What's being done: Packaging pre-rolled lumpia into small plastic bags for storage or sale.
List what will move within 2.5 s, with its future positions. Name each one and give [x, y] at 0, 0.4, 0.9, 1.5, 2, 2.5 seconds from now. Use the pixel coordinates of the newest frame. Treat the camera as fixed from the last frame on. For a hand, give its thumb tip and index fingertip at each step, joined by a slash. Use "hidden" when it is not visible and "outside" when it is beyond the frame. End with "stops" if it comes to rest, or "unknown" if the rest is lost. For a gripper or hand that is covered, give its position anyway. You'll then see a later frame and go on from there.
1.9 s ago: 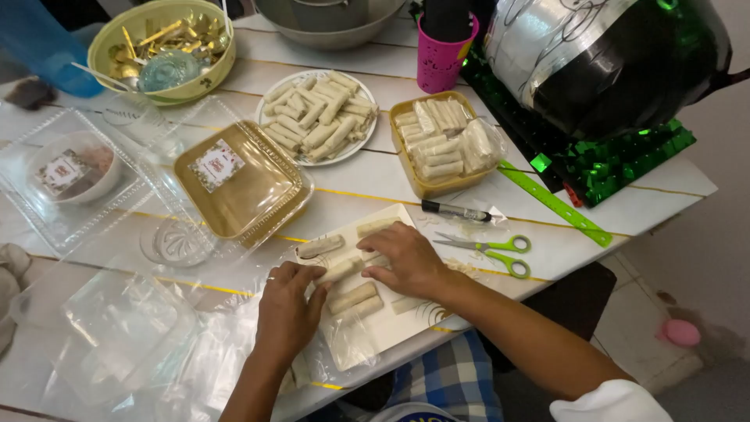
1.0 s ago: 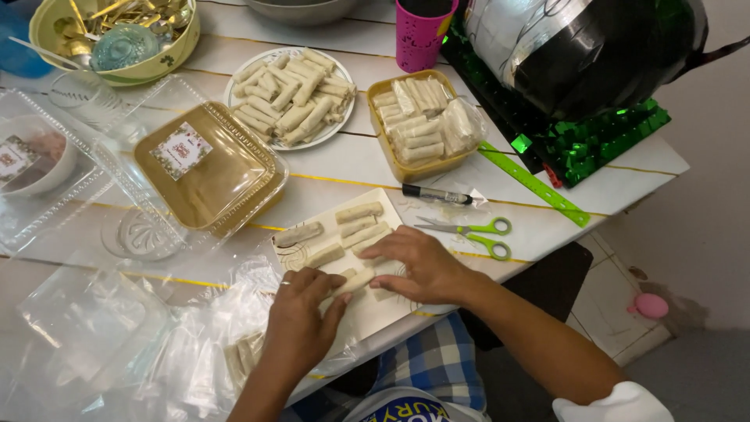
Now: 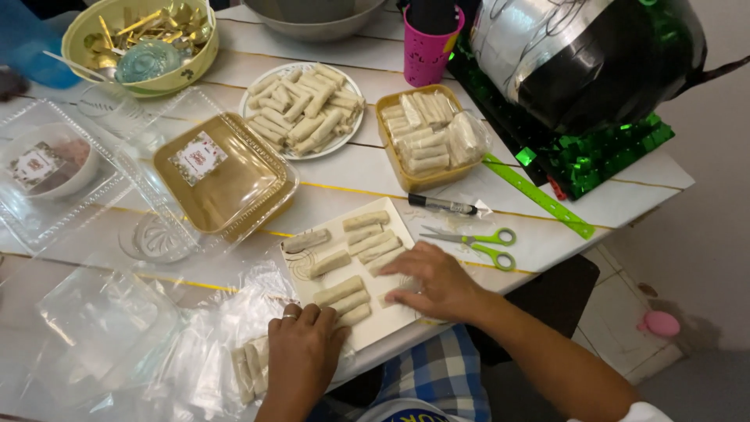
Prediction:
left hand: [347, 329]/[331, 324] [346, 337]/[329, 318] [334, 339]/[318, 328] [322, 338]/[308, 326] [309, 348]/[294, 332] [315, 364]/[299, 347]
right hand: [388, 299]/[380, 275] [361, 168]/[355, 151] [330, 126]/[323, 126] [330, 143]/[331, 134] [358, 289]/[350, 279] [355, 327]/[345, 296]

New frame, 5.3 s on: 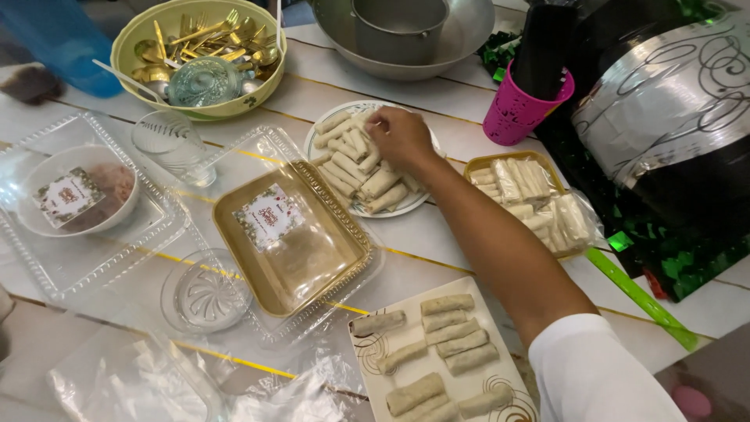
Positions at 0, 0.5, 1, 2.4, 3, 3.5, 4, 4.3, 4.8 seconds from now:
pale lumpia roll: [373, 127] [364, 130] [411, 254] [490, 380] [496, 420] outside outside outside outside
right hand: [369, 130]/[366, 123] [357, 144]/[359, 125] [421, 259]/[415, 243] [511, 402]/[490, 388] outside/[504, 407] outside outside outside outside

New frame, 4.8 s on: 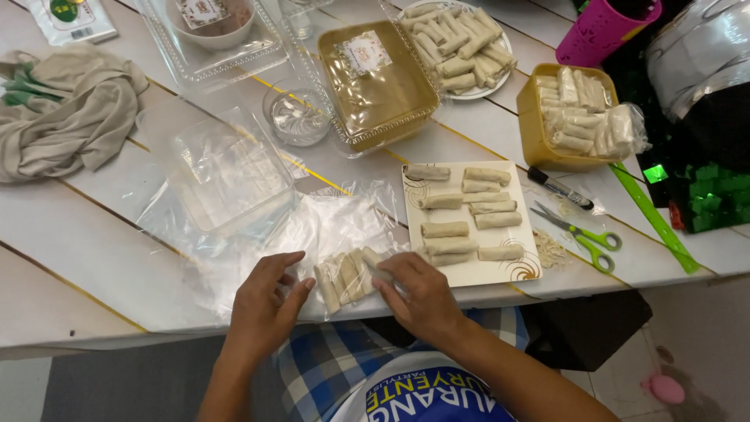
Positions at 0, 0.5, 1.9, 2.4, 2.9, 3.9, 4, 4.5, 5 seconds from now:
pale lumpia roll: [374, 261] [374, 265] [377, 259] [507, 244] stops
left hand: [308, 283]/[303, 255] [314, 290]/[309, 260] [321, 286]/[311, 257] [328, 288]/[317, 261] [340, 287]/[329, 260] [344, 285]/[327, 254] [342, 285]/[329, 254] [335, 286]/[319, 255] [358, 285]/[351, 252]
right hand: [376, 282]/[377, 269] [385, 287]/[380, 259] [383, 271]/[381, 244] [524, 253]/[510, 238] [521, 240]/[510, 238] [522, 245]/[514, 241] stops

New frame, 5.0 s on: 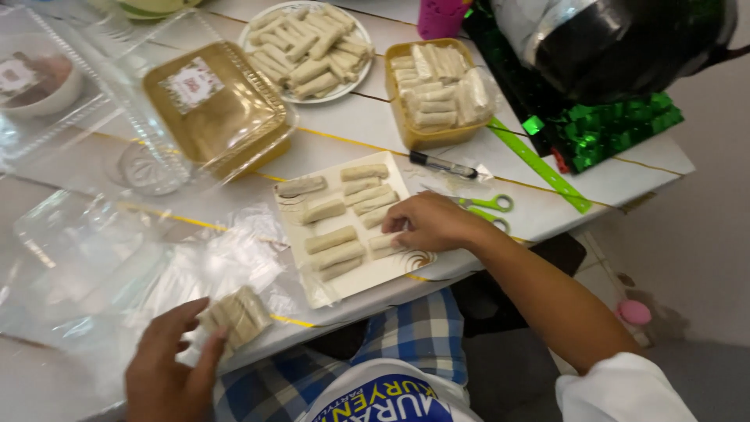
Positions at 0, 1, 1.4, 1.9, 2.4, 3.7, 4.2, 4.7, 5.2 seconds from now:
pale lumpia roll: [383, 241] [389, 298] [352, 319] [335, 293] [368, 282] [342, 287] stops
left hand: [219, 333]/[202, 301] [277, 313]/[274, 309] [269, 334]/[268, 332] [313, 345]/[308, 341] [328, 329]/[311, 306] [303, 308]/[302, 302] [288, 313]/[286, 310] [289, 315]/[286, 312] [293, 316]/[291, 314]
right hand: [395, 244]/[387, 234] [392, 308]/[375, 293] [347, 333]/[338, 314] [323, 313]/[323, 286] [366, 295]/[356, 276] [352, 291]/[352, 246] [349, 288]/[353, 247] [346, 297]/[347, 250] [346, 300]/[351, 249]

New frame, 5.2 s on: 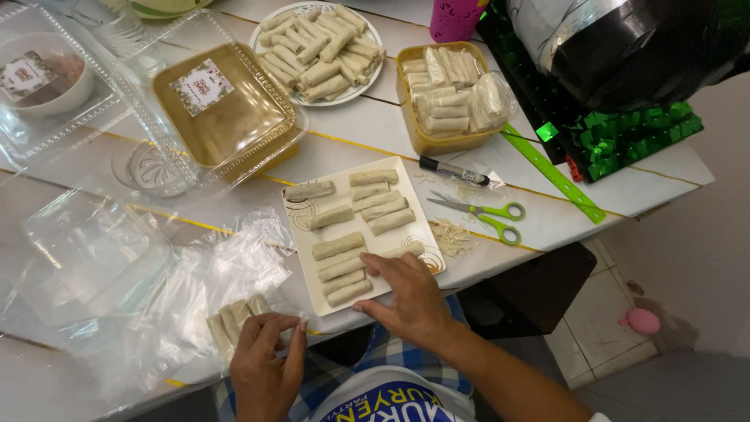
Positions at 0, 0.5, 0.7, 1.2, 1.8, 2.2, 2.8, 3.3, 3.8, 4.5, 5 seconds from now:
small clear plastic bag of lumpia: [237, 322] [237, 322] [237, 322] [237, 322] [237, 322] [237, 322] [236, 321] [235, 322] [281, 316] [286, 321] [285, 339]
pale lumpia roll: [345, 281] [345, 281] [345, 281] [342, 283] [355, 285] [357, 283] [326, 299] [315, 303] [299, 309] [303, 323] [305, 332]
left hand: [300, 323]/[298, 321] [299, 327]/[295, 326] [298, 328]/[295, 326] [301, 333]/[294, 323] [312, 305]/[295, 311] [320, 298]/[314, 304] [300, 316]/[300, 318] [297, 318]/[295, 324] [277, 306]/[278, 316] [262, 320]/[262, 331] [260, 312]/[262, 308]
right hand: [355, 308]/[361, 256] [351, 309]/[355, 271] [350, 309]/[355, 267] [348, 307]/[349, 289] [360, 297]/[362, 284] [357, 295]/[360, 284] [326, 311]/[329, 300] [308, 318]/[314, 309] [293, 315]/[295, 311] [296, 315]/[292, 309] [310, 337]/[309, 330]

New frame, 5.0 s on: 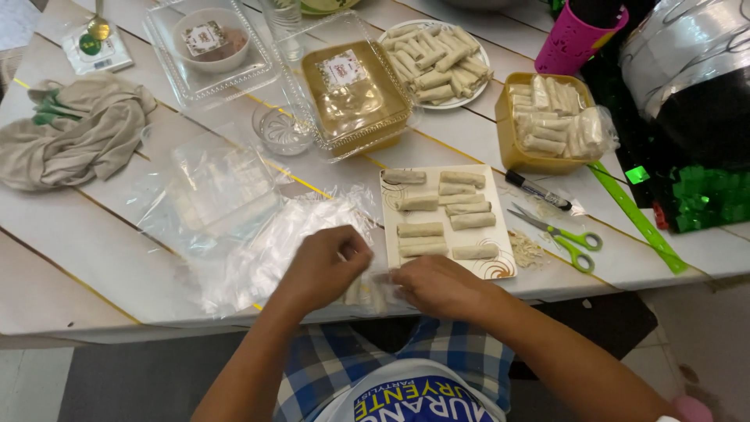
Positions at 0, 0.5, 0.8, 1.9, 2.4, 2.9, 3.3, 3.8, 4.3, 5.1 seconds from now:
small clear plastic bag of lumpia: [369, 292] [354, 287] [353, 289] [343, 291] [337, 286] [334, 285] [335, 286] [324, 288] stops
pale lumpia roll: [412, 263] [412, 263] [412, 263] [412, 263] [421, 262] [415, 267] [419, 282] [378, 287] [371, 278] [360, 282]
pale lumpia roll: [384, 292] [380, 295] [370, 288] [348, 288] [347, 282] stops
left hand: [369, 254]/[365, 255] [330, 319]/[334, 252] [330, 315]/[330, 255] [344, 320]/[328, 267] [336, 316]/[324, 264] [339, 317]/[320, 268] [339, 319]/[319, 269] [384, 320]/[398, 305] [378, 308]/[386, 311] [381, 327]/[383, 331]
right hand: [396, 293]/[393, 288] [392, 312]/[416, 313] [386, 298]/[417, 301] [395, 304]/[379, 299] [435, 277]/[445, 260] [422, 276]/[430, 267] [432, 294]/[437, 285] [392, 296]/[394, 288] [376, 293]/[388, 286] [378, 297]/[378, 288]

